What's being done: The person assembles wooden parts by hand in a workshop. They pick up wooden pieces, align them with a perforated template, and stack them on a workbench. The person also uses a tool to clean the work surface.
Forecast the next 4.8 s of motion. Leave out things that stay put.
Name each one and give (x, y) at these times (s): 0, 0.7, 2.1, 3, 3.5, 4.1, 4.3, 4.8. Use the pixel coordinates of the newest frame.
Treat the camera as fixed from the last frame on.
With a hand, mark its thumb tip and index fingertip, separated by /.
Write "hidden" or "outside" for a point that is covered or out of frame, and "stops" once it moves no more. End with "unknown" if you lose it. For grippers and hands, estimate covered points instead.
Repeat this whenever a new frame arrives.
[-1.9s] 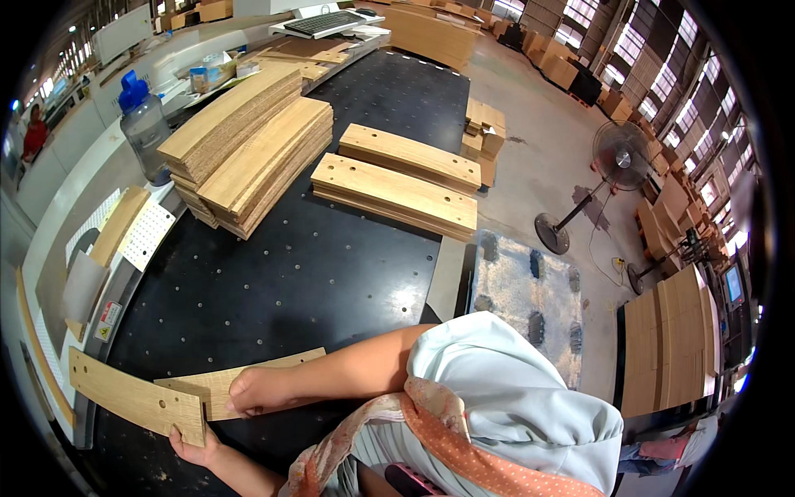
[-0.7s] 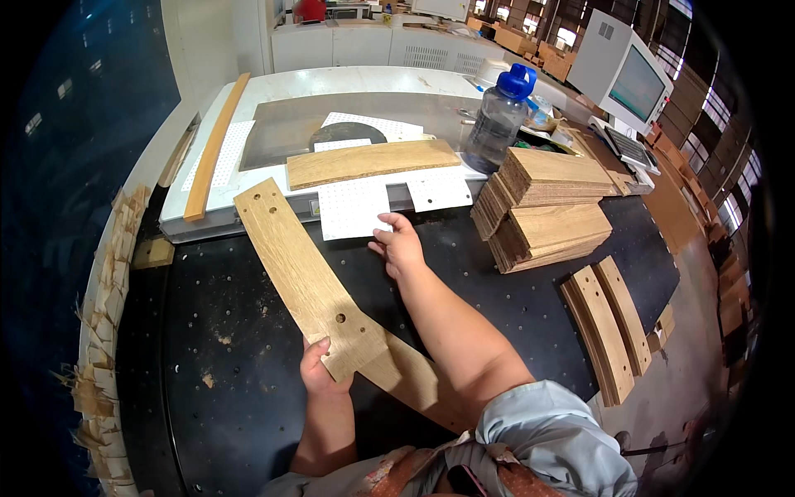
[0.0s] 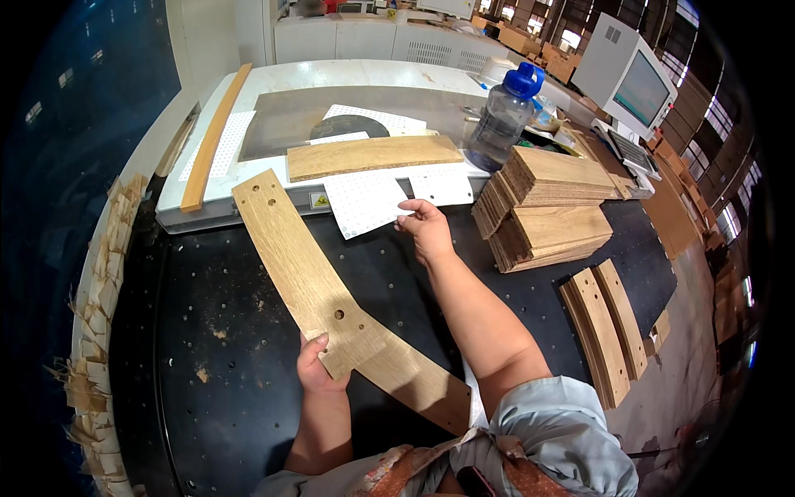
white dotted sticker sheet: (366, 203) (360, 198) (359, 188) (357, 181) (355, 179) (358, 179) (357, 178) (357, 185)
right hand: (398, 218)/(399, 207) (390, 213)/(390, 202) (388, 200)/(391, 192) (388, 179)/(391, 171) (389, 180)/(392, 174) (391, 184)/(394, 178) (392, 182)/(394, 176) (393, 191)/(395, 187)

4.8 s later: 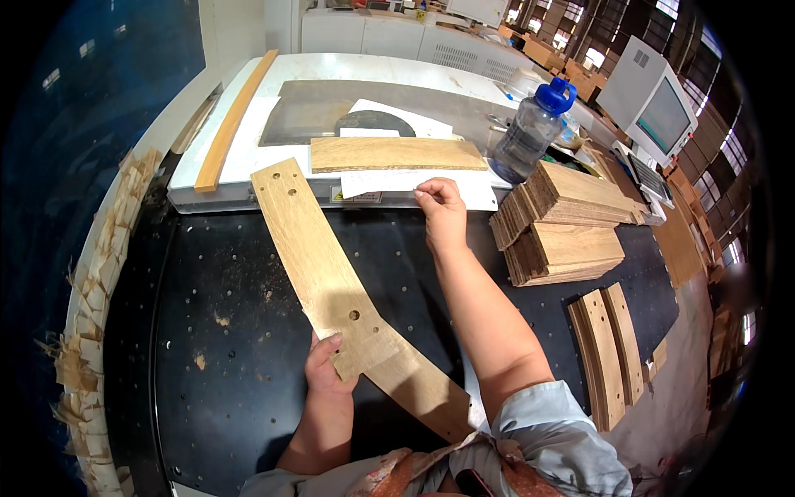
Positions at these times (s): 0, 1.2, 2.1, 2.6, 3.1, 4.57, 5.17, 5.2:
wooden board with drilled holes: (317, 270) (323, 299) (318, 299) (316, 301) (312, 301) (312, 304) (315, 298) (315, 297)
left hand: (338, 340)/(335, 304) (343, 328)/(354, 292) (348, 328)/(356, 291) (349, 328)/(355, 291) (349, 332)/(354, 291) (351, 334)/(354, 292) (342, 332)/(346, 290) (342, 332)/(345, 290)
right hand: (417, 192)/(419, 189) (408, 364)/(407, 363) (412, 362)/(408, 359) (409, 362)/(406, 358) (409, 357)/(405, 354) (409, 355)/(420, 332) (392, 354)/(407, 320) (393, 354)/(407, 320)

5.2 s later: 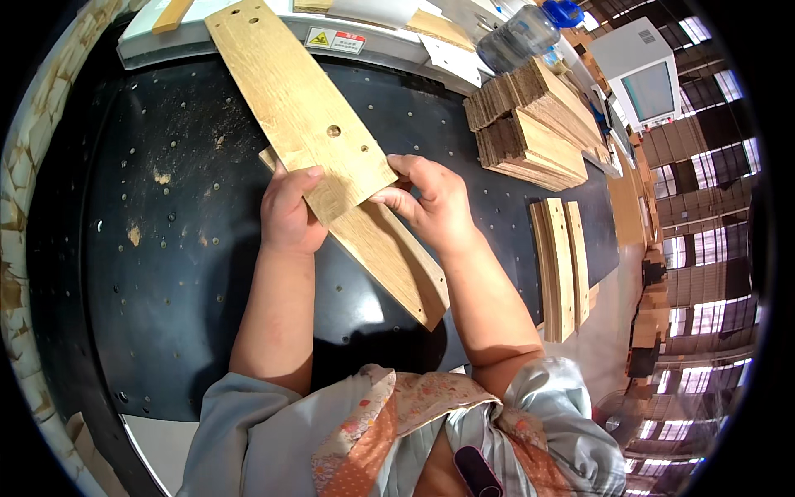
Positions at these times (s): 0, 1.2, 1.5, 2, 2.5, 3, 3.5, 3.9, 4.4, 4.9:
wooden board with drilled holes: (298, 103) (588, 230) (577, 274) (559, 261) (566, 269) stops
wooden board with drilled holes: (370, 244) (370, 244) (370, 244) (370, 244) (362, 224) (381, 203) (146, 60) (131, 106) (152, 168) (82, 251)
left hand: (313, 170)/(316, 128) (513, 352)/(535, 312) (483, 336)/(503, 297) (402, 279)/(401, 237) (359, 293)/(365, 259) (322, 204)/(340, 185) (187, 124)/(180, 99) (166, 197)/(157, 166) (84, 227)/(86, 202) (79, 214)/(78, 212)
right hand: (370, 204)/(389, 164) (537, 325)/(579, 286) (560, 317)/(583, 298) (548, 298)/(569, 281) (377, 303)/(392, 244) (527, 252)/(521, 188) (464, 269)/(461, 251) (453, 283)/(453, 273) (464, 276)/(464, 268) (466, 273)/(465, 269)

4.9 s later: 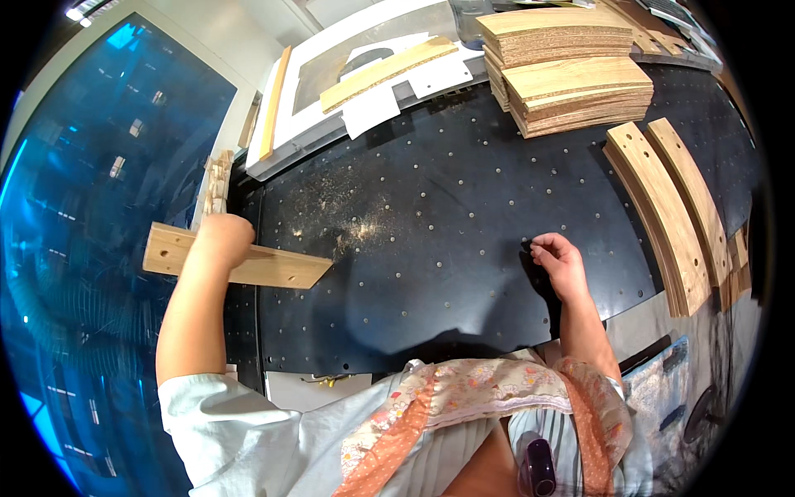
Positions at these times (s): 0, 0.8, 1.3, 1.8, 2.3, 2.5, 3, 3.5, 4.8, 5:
wooden board with drilled holes: (242, 263) (382, 259) (337, 202) (360, 175) (343, 202) (346, 198) (346, 204) (348, 204) stops
left hand: (236, 244)/(237, 246) (359, 279)/(351, 275) (343, 225)/(339, 214) (397, 231)/(407, 194) (375, 234)/(390, 201) (377, 231)/(393, 201) (379, 234)/(396, 205) stops
right hand: (536, 247)/(535, 244) (536, 252)/(535, 247) (440, 292)/(455, 228) (428, 239)/(429, 186) (468, 53)/(482, 50) (470, 77)/(473, 65) (473, 87)/(475, 78) (469, 83)/(469, 77) stops

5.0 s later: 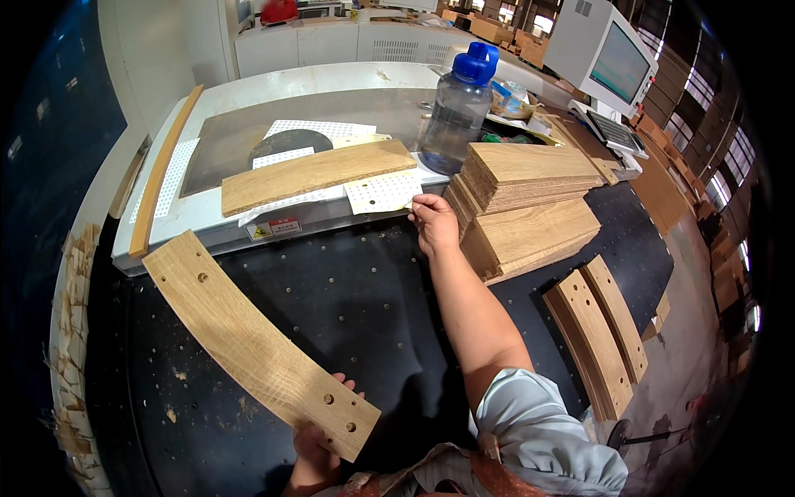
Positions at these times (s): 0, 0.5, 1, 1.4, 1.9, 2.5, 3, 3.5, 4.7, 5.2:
white sticker sheet with dark spots: (383, 193) (382, 194) (382, 196) (382, 198) (383, 199) (386, 206) (381, 207) (381, 208) (379, 210) (374, 210)
right hand: (414, 203)/(417, 197) (414, 201)/(416, 192) (410, 202)/(413, 194) (411, 203)/(415, 199) (412, 202)/(416, 199) (416, 215)/(420, 210) (416, 214)/(418, 210) (415, 218)/(415, 213) (416, 217)/(415, 215) (409, 223)/(409, 219)

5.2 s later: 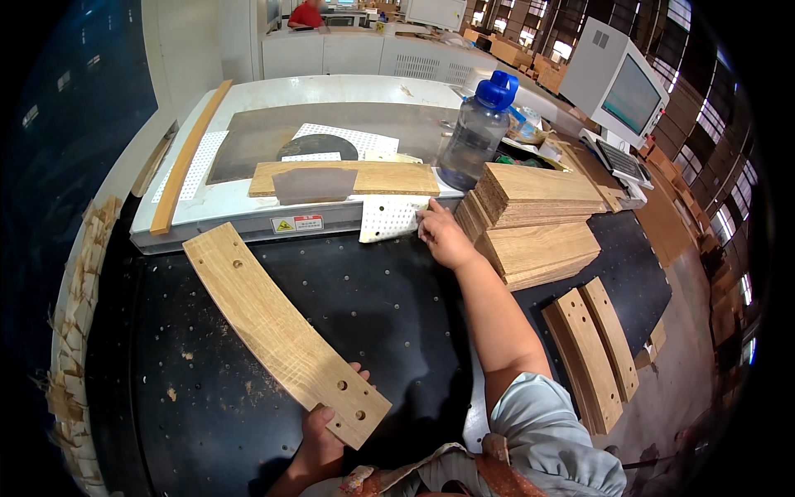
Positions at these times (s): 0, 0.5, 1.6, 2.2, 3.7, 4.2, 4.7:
wooden board with drilled holes: (278, 337) (283, 338) (333, 439) (349, 442) (356, 456) (369, 463) (389, 453)
left hand: (329, 407)/(342, 361) (327, 408)/(344, 360) (331, 474)/(363, 398) (341, 481)/(370, 401) outside/(374, 413) (335, 483)/(371, 404) (350, 468)/(391, 396)
right hand: (424, 232)/(425, 228) (469, 310)/(466, 311) outside (465, 494)/outside outside/(459, 462) outside/(461, 464) (457, 487)/(467, 452)

